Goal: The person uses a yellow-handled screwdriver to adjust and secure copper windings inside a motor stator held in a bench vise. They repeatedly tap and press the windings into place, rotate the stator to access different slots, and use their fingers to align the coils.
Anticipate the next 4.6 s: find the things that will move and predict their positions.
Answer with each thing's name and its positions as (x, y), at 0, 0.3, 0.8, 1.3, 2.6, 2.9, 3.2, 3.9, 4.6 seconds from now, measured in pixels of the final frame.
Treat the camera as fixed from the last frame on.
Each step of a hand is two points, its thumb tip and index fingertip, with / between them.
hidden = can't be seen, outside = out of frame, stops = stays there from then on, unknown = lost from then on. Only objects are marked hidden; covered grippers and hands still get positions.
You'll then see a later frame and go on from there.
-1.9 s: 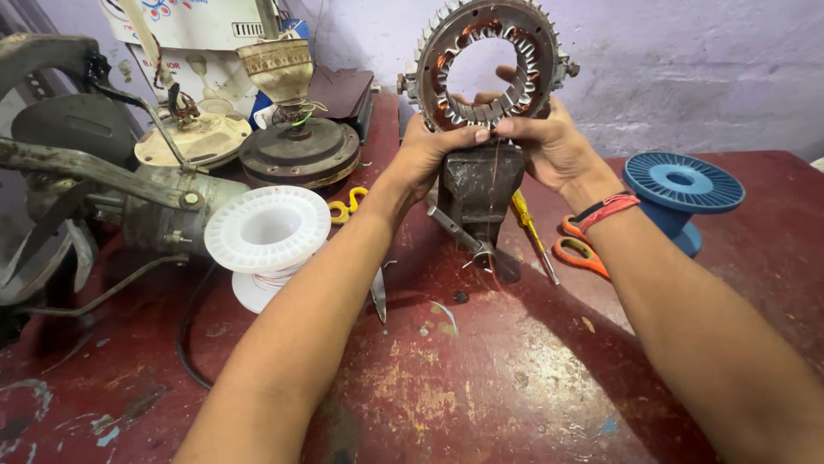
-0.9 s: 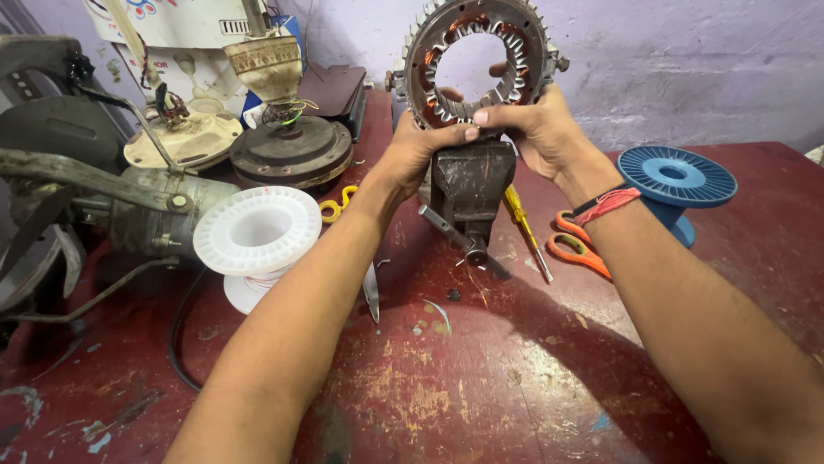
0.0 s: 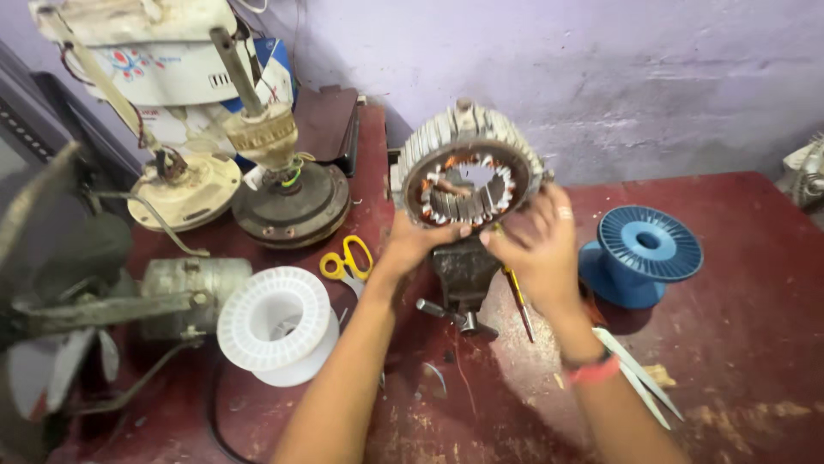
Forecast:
thin copper wire: (458, 348) (471, 339) (510, 232) (521, 235) (555, 390) (504, 244) (506, 256) (503, 239) (516, 246)
left hand: (468, 231)/(458, 193) (478, 232)/(469, 193) (487, 229)/(476, 186) (489, 236)/(479, 194) (495, 244)/(487, 208) stops
right hand: (486, 236)/(523, 188) (486, 249)/(505, 238) (512, 233)/(515, 235) (529, 243)/(523, 242) outside (620, 295)/(649, 235) (518, 225)/(531, 173) (512, 234)/(516, 184) (522, 251)/(518, 254)

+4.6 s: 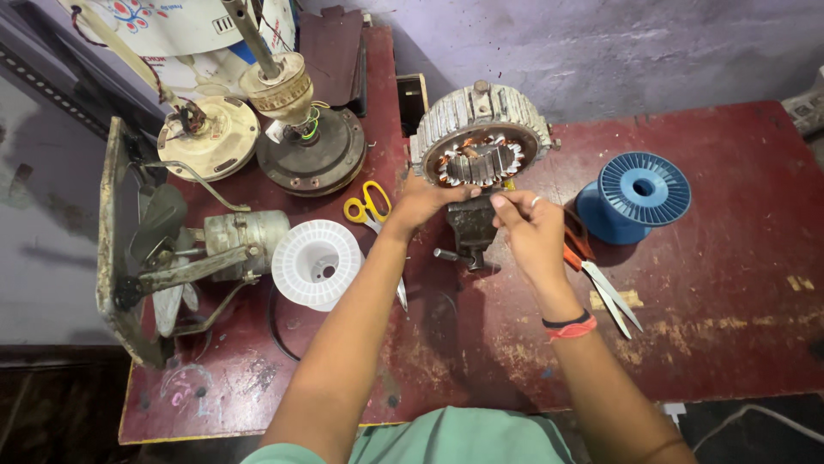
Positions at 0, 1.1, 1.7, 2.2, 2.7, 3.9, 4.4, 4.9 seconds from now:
thin copper wire: (491, 195) (515, 287) (494, 199) (534, 288) (520, 276) (501, 201) (501, 205) (502, 208)
right hand: (495, 200)/(492, 200) outside (500, 199)/(493, 205) (568, 396)/(561, 402) (572, 425)/(576, 428) (507, 226)/(506, 235) unknown

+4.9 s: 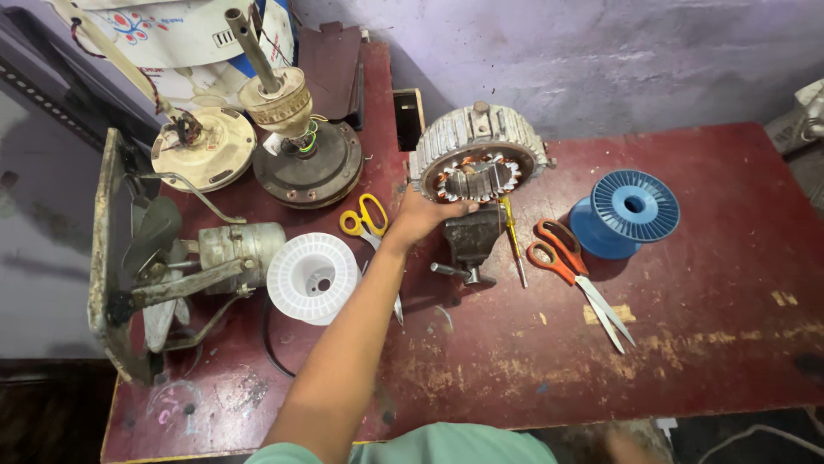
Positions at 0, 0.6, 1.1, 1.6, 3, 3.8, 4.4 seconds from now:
thin copper wire: (501, 219) (499, 211) (512, 252) (490, 201) (489, 173) (474, 195) (491, 187)
left hand: (473, 209)/(466, 168) (442, 220)/(415, 195) (491, 243)/(511, 222) (492, 221)/(488, 208) (439, 106)/(463, 136) (435, 120)/(457, 134) (434, 115)/(458, 131)
right hand: (597, 439)/(589, 441) (496, 223)/(511, 210) (510, 277)/(515, 263) (499, 195)/(502, 186) (490, 177)/(496, 181) (474, 200)/(479, 194) (493, 191)/(497, 199)

